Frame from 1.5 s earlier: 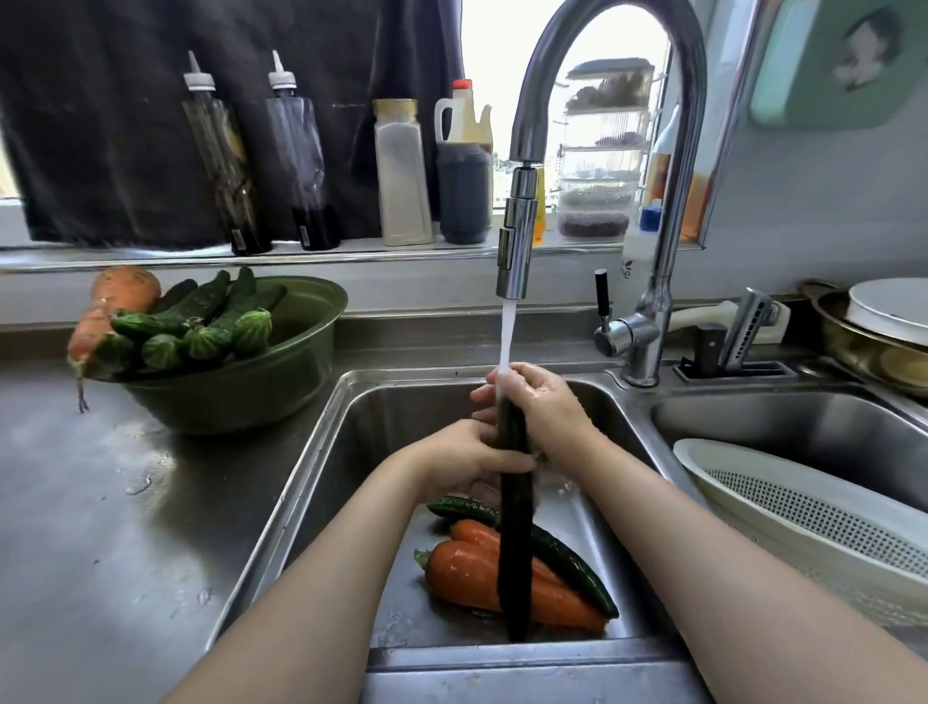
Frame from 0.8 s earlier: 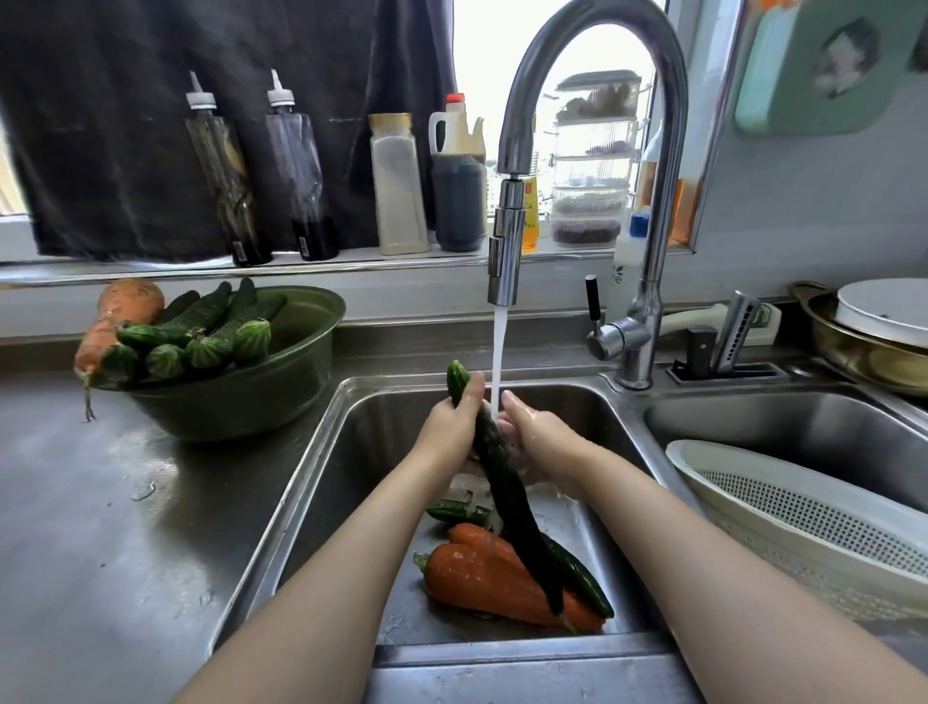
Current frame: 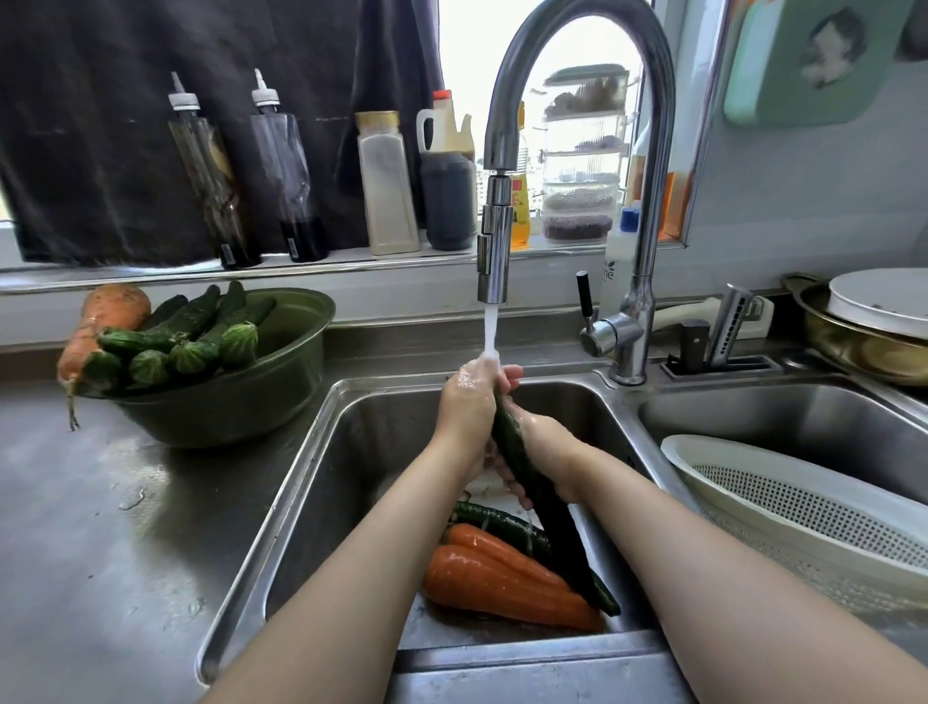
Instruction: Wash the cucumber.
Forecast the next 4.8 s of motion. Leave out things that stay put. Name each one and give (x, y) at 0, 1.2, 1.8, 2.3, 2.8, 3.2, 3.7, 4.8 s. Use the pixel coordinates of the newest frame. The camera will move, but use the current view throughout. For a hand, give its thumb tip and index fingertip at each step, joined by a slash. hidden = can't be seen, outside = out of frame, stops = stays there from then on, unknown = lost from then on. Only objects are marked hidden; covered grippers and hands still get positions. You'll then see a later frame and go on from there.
long dark green cucumber: (539, 491) (496, 460) (535, 458) (514, 439) (488, 421) (496, 406) (484, 416) (440, 398)
left hand: (494, 366)/(520, 392) (435, 347)/(445, 371) (514, 392)/(528, 378) (483, 371)/(492, 387) (465, 354)/(468, 368) (479, 363)/(479, 365) (472, 374)/(492, 373) (445, 359)/(429, 366)
right hand: (495, 384)/(491, 454) (463, 413)/(462, 459) (513, 376)/(514, 464) (497, 373)/(487, 440) (476, 395)/(470, 447) (499, 375)/(481, 417) (482, 369)/(472, 435) (468, 393)/(457, 435)

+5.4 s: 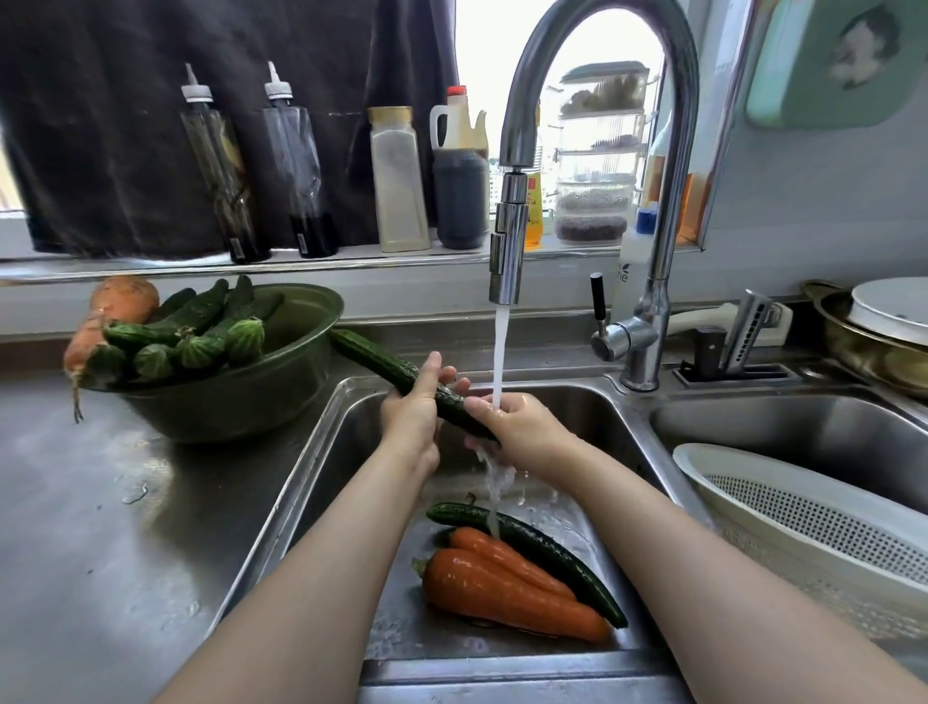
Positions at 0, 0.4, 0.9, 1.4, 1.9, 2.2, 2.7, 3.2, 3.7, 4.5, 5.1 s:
long dark green cucumber: (428, 392) (449, 386) (489, 398) (485, 407) (517, 437) (521, 458) (524, 455) (543, 466) (562, 483) (550, 486) (516, 486)
left hand: (442, 359)/(445, 372) (480, 368)/(492, 386) (497, 383)/(505, 375) (454, 342)/(485, 374) (478, 356)/(488, 376) (469, 353)/(496, 374) (454, 341)/(486, 380) (455, 346)/(479, 361) (471, 355)/(502, 382) (462, 358)/(480, 379) (462, 376)/(459, 379)
right hand: (466, 395)/(460, 422) (508, 382)/(489, 438) (513, 370)/(493, 437) (487, 429)/(482, 454) (506, 399)/(509, 465) (507, 420)/(490, 468) (495, 393)/(498, 463) (497, 388)/(493, 442) (505, 403)/(503, 453) (484, 446)/(490, 456) (467, 444)/(468, 458)

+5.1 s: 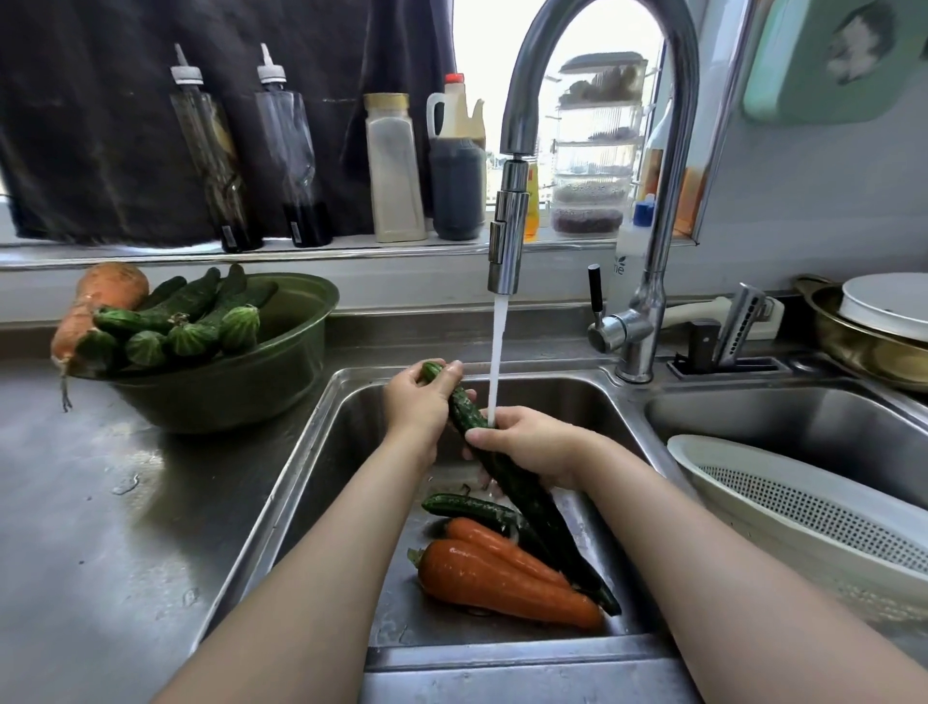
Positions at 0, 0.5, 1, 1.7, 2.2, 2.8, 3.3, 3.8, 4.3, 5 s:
long dark green cucumber: (513, 476) (513, 517) (512, 501) stops
long dark green cucumber: (236, 305) (236, 305) (236, 305) (271, 321) (279, 284) (471, 303) (499, 475) (500, 507) (501, 512) (492, 514)
left hand: (459, 367)/(456, 369) (445, 481)/(418, 496) (466, 465)/(459, 465) (248, 281)/(273, 276) (246, 336)/(240, 270) (439, 304)/(455, 292) (508, 450)/(517, 441) (511, 446)/(510, 436) (515, 447)/(513, 440) (496, 453)/(497, 446)
right hand: (464, 434)/(466, 449) (519, 537)/(513, 500) (489, 481)/(495, 492) (250, 336)/(262, 300) (261, 228)/(277, 239) (531, 278)/(516, 290) (507, 367)/(516, 368) (481, 422)/(488, 405) (481, 386)/(482, 392) (502, 405)/(486, 386)

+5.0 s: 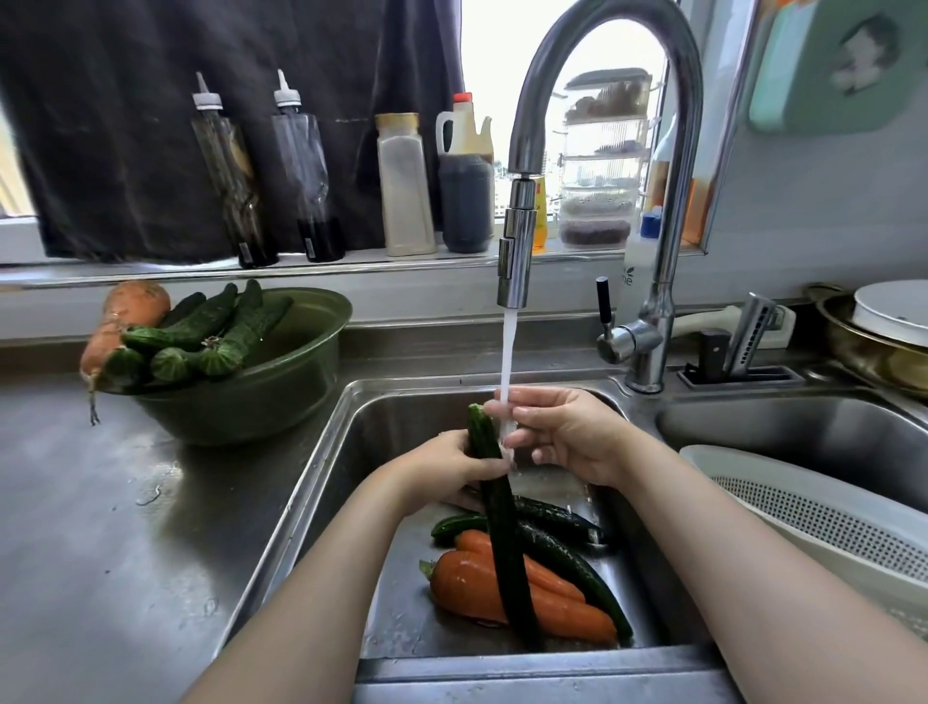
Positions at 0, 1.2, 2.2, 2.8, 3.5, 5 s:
long dark green cucumber: (503, 525) (529, 511) (548, 484) (557, 482) (531, 454) (514, 423)
left hand: (507, 465)/(507, 457) (491, 373)/(502, 389) (507, 375)/(519, 374) (519, 346)/(540, 380) (481, 359)/(498, 369) (507, 373)/(533, 379)
right hand: (512, 417)/(496, 398) (495, 412)/(485, 446) (516, 385)/(498, 446) (533, 382)/(524, 468) (517, 393)/(507, 459) (520, 379)/(497, 440)

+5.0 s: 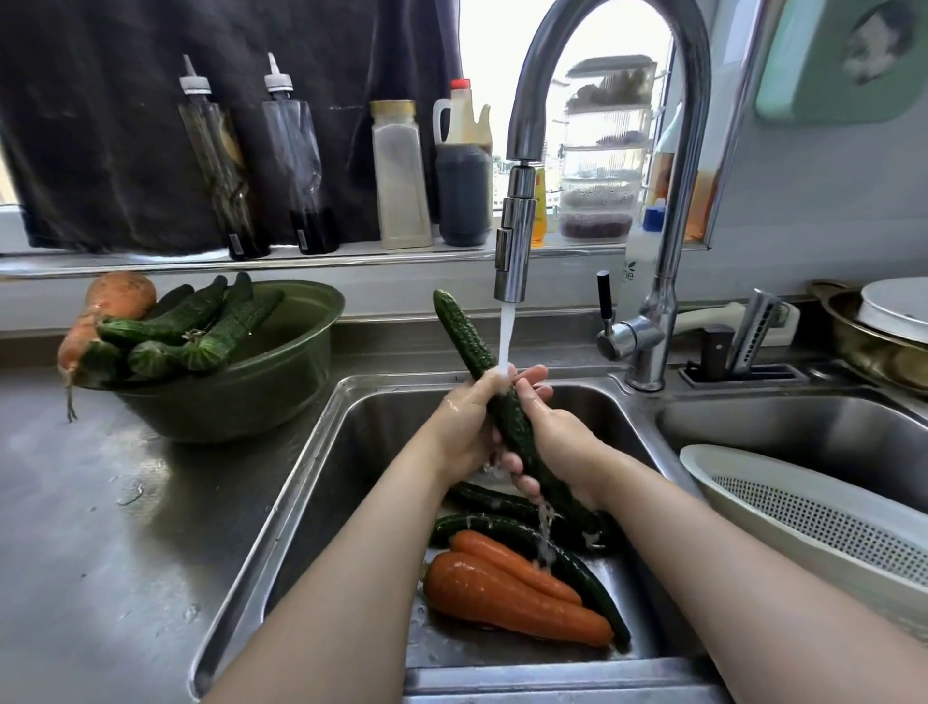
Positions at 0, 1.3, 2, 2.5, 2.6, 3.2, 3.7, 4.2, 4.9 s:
long dark green cucumber: (510, 421) (506, 413) (497, 419) (505, 425) (502, 427) (485, 410) (488, 403) (466, 394) (448, 406)
left hand: (504, 370)/(531, 376) (476, 349)/(482, 368) (442, 341)/(473, 372) (468, 322)/(481, 374) (442, 320)/(470, 373) (466, 333)/(485, 372) (483, 353)/(490, 368) (439, 358)/(471, 375) (406, 348)/(429, 365)
right hand: (517, 375)/(493, 438) (495, 465)/(515, 469) (502, 464)/(506, 461) (494, 481)/(520, 485) (484, 475)/(502, 484) (488, 382)/(474, 440) (508, 375)/(495, 442) (487, 393)/(490, 428) (481, 410)/(475, 455)

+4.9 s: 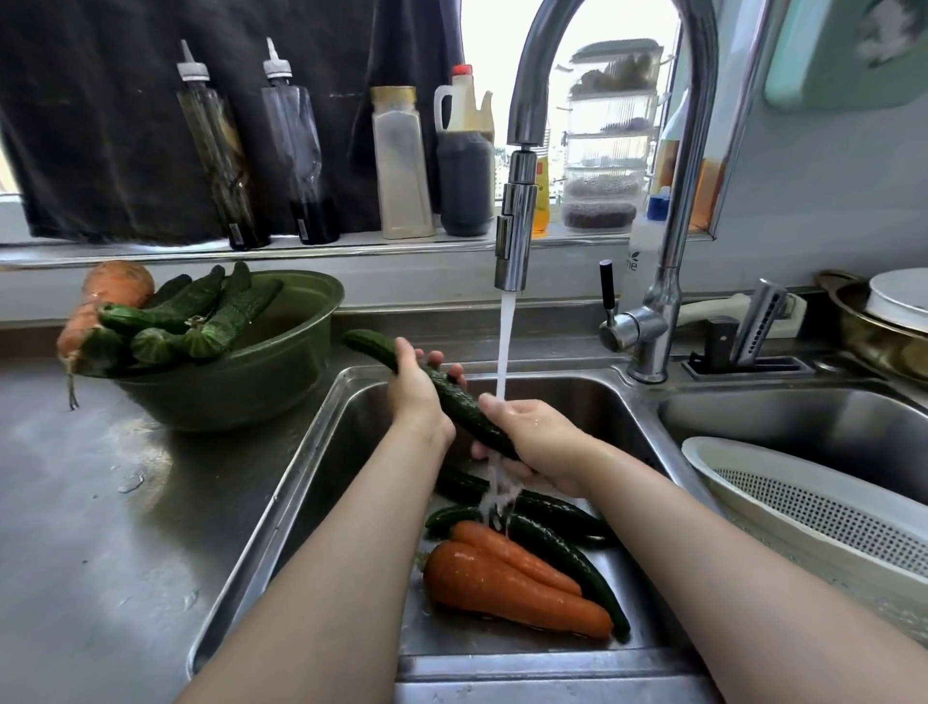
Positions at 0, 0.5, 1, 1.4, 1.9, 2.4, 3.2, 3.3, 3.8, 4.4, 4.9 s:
long dark green cucumber: (450, 398) (512, 426) (520, 456) (523, 479) (562, 502) (553, 520) (512, 546) stops
curved dark green cucumber: (235, 316) (235, 316) (235, 316) (235, 316) (235, 316) (235, 316) (235, 316) (235, 316) (235, 316) (333, 241) (378, 190)
left hand: (407, 338)/(430, 355) (508, 370)/(514, 366) (482, 337)/(507, 378) (504, 333)/(505, 368) (515, 378)/(535, 384) (496, 396)/(498, 430) (443, 418)/(452, 428) (418, 367)/(425, 376) (172, 274)/(209, 277) (340, 277)/(335, 221) (428, 27)/(437, 15)
right hand: (482, 400)/(475, 445) (521, 377)/(515, 459) (522, 433)/(486, 466) (507, 498)/(496, 489) (529, 511)/(535, 489) (501, 502)/(506, 489) (456, 433)/(458, 448) (430, 384)/(428, 395) (167, 384)/(183, 298) (297, 214)/(312, 199) outside

